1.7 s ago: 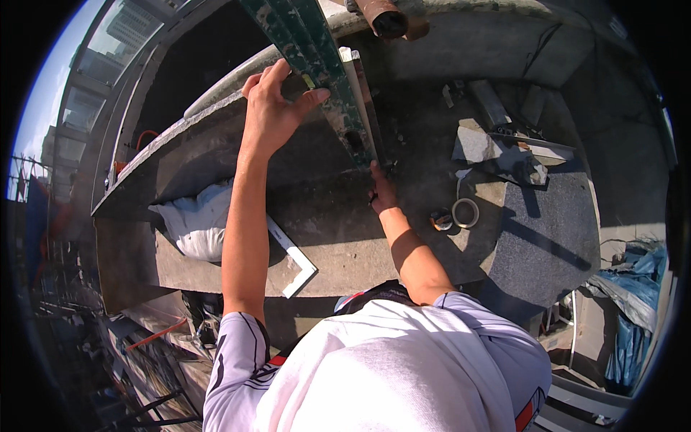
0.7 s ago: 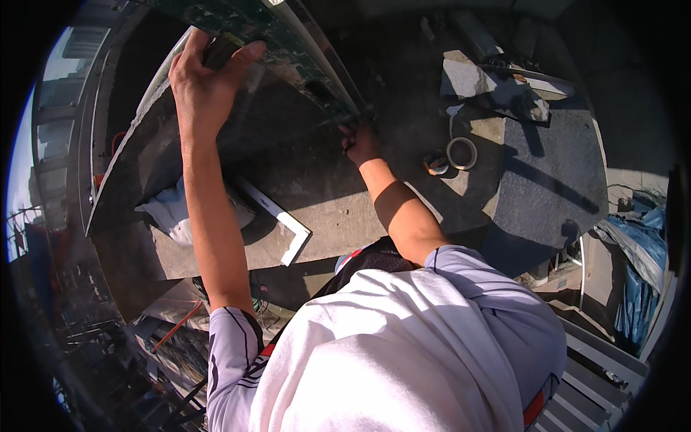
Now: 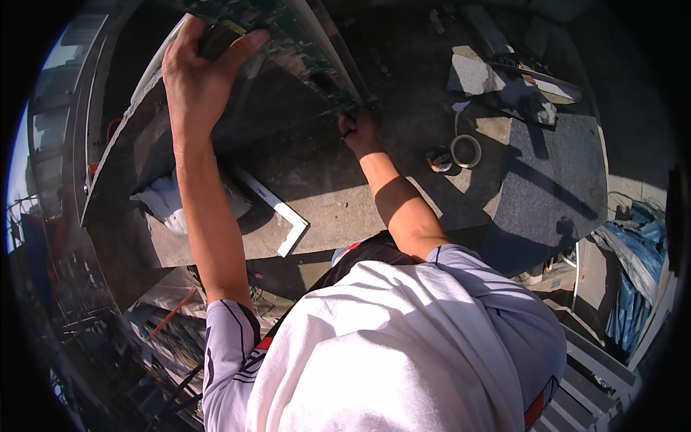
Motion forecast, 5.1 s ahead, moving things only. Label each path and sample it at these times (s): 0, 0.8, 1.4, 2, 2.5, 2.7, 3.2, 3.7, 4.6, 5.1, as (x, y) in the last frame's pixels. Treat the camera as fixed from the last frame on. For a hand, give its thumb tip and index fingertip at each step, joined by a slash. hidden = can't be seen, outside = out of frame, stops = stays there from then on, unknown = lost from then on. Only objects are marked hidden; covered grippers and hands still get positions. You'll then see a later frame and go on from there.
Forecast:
green spirit level: (279, 38) (279, 40) outside outside outside outside outside outside outside outside
left hand: (258, 35)/(230, 15) (257, 40)/(232, 22) (269, 39)/(243, 7) (273, 43)/(241, 14) (280, 36)/outside (280, 38)/(249, 3) (277, 38)/outside (282, 43)/(258, 32) (322, 76)/(300, 52) (330, 86)/(302, 51)
right hand: (360, 105)/(350, 101) (358, 103)/(349, 101) (361, 100)/(353, 107) (362, 96)/(347, 109) stops

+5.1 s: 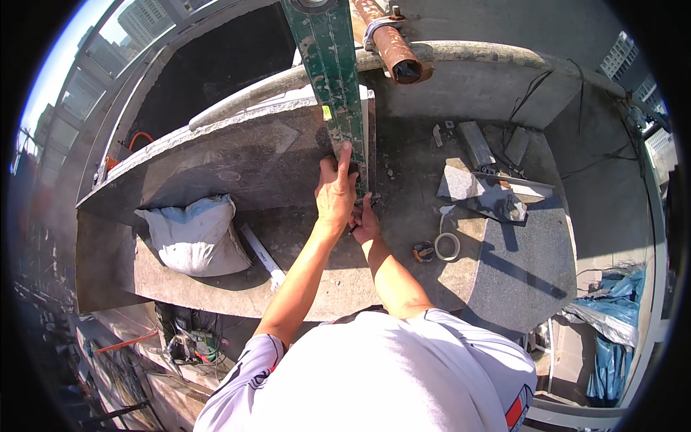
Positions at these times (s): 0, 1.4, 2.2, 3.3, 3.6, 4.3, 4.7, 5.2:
green spirit level: (336, 81) (319, 124) (317, 111) (330, 43) (341, 44) (330, 110) (318, 127) (319, 131)
thin black marking pen with gold end: hidden (356, 234) hidden hidden hidden (380, 224) (376, 219) (379, 212)
left hand: (352, 177)/(344, 144) (359, 180)/(333, 145) (359, 194)/(328, 175) (361, 183)/(337, 184) (365, 184)/(343, 187) (362, 182)/(341, 185) stops
right hand: (370, 194)/(350, 205) (360, 201)/(360, 201) (359, 199)/(358, 197) (360, 198)/(359, 199) (362, 201)/(360, 204) (369, 219)/(370, 218) (371, 214)/(370, 211) (376, 211)/(374, 206)

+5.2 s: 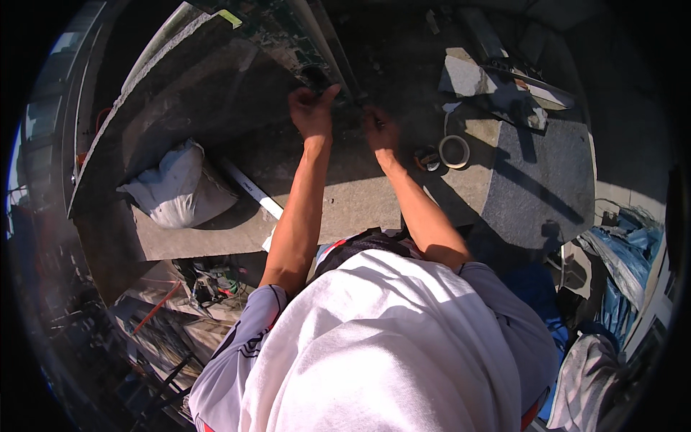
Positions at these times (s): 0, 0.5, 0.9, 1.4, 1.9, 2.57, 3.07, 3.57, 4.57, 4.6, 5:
green spirit level: (275, 35) (280, 35) (273, 26) (277, 9) (279, 4) (283, 17) (279, 5) outside (152, 288) (156, 291) (177, 267)
thin black marking pen with gold end: (370, 113) (370, 111) (369, 105) (362, 63) outside (370, 111) (355, 86) hidden (243, 208) (273, 196) (295, 207)
left hand: (336, 86)/(311, 93) (335, 87)/(310, 94) (338, 86)/(311, 92) (340, 86)/(312, 92) (339, 85)/(311, 92) (339, 85)/(312, 91) (338, 87)/(311, 94) (343, 85)/(311, 86) (235, 242)/(221, 254) (226, 249)/(217, 260) (198, 247)/(206, 250)
right hand: (366, 113)/(364, 107) (370, 111)/(363, 105) (365, 108)/(360, 102) (350, 58)/(344, 48) (425, 37)/outside (365, 110)/(363, 103) (350, 84)/(348, 76) unknown

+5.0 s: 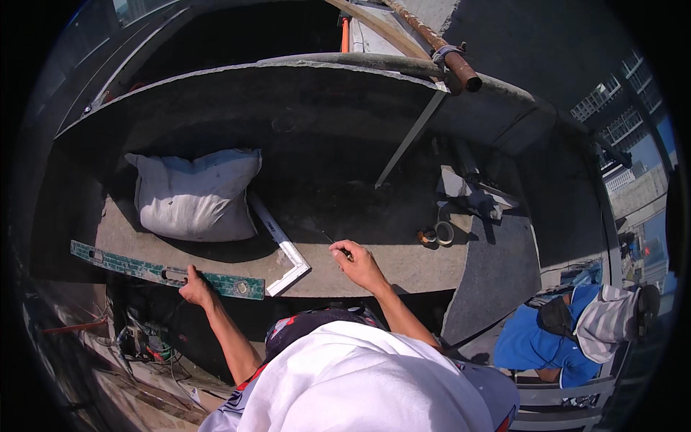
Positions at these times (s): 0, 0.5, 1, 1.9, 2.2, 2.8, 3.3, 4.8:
green spirit level: (160, 273) (156, 253) (155, 252) (207, 211) stops
thin black marking pen with gold end: (337, 245) (329, 239) outside (568, 268) (576, 230) stops
wooden plank: (383, 29) (383, 29) (383, 29) (383, 29) (383, 29) (383, 29) (423, 25) (464, 48)
long grey metal pipe: (486, 83) (486, 83) (486, 83) (486, 83) (486, 83) (477, 69) (481, 67) (493, 73)
left hand: (192, 266)/(195, 275) (179, 245)/(172, 265) (179, 250)/(168, 266) (288, 37)/(290, 20) (293, 75)/(305, 55) (300, 75)/(307, 64) (301, 75)/(308, 64) (282, 81)/(288, 68)
right hand: (335, 253)/(334, 247) (322, 264)/(331, 244) (352, 412)/(382, 427) (596, 173)/(594, 162) (531, 123)/(518, 103) (459, 92)/(453, 89) (457, 96)/(450, 93) (476, 121)/(475, 117)

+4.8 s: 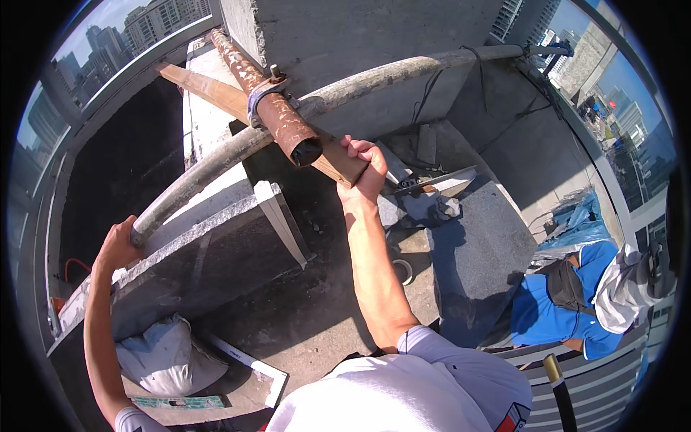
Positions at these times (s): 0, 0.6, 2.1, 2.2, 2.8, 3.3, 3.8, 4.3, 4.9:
wooden plank: (246, 108) (282, 116) (234, 162) (222, 185) (159, 269) (178, 238) (173, 252) (172, 228) (176, 254)
long grey metal pipe: (335, 95) (300, 94) (255, 102) (260, 101) (258, 106) (281, 95) (304, 91) (356, 68) (334, 76)
left hand: (141, 251)/(136, 231) (127, 232)/(121, 214) (111, 211)/(106, 194) (115, 207)/(110, 198) (119, 212)/(116, 182) (116, 201)/(115, 188) (120, 197)/(119, 172) (117, 197)/(115, 172) (118, 209)/(111, 188)
right hand: (363, 152)/(358, 149) (376, 134)/(375, 128) (321, 191)/(311, 196) (301, 230)/(290, 237) (203, 394)/(195, 365) (193, 364)/(218, 361) (144, 367)/(163, 362) (194, 384)/(177, 374) (217, 401)/(191, 370)

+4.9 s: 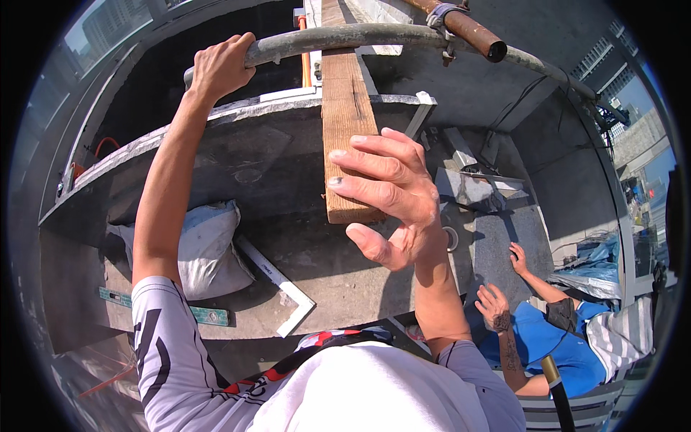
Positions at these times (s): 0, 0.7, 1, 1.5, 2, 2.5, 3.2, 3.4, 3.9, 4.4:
wooden plank: (345, 97) (335, 92) (322, 95) stops
long grey metal pipe: (502, 52) (498, 51) (468, 42) (490, 47) (423, 17) stops
left hand: (243, 64)/(248, 43) (216, 73)/(217, 54) (211, 76)/(212, 57) (207, 78)/(208, 54) (302, 266)/(307, 264) (350, 302)/(358, 301) (421, 306)/(426, 306) (428, 303)/(433, 303) (414, 306)/(418, 307) (411, 310)/(415, 310)
right hand: (349, 235)/(339, 186) (337, 203)/(314, 172) (321, 208)/(297, 178) (357, 248)/(357, 224) (426, 296)/(426, 289) (444, 301)/(458, 285) (451, 300)/(451, 289) stops

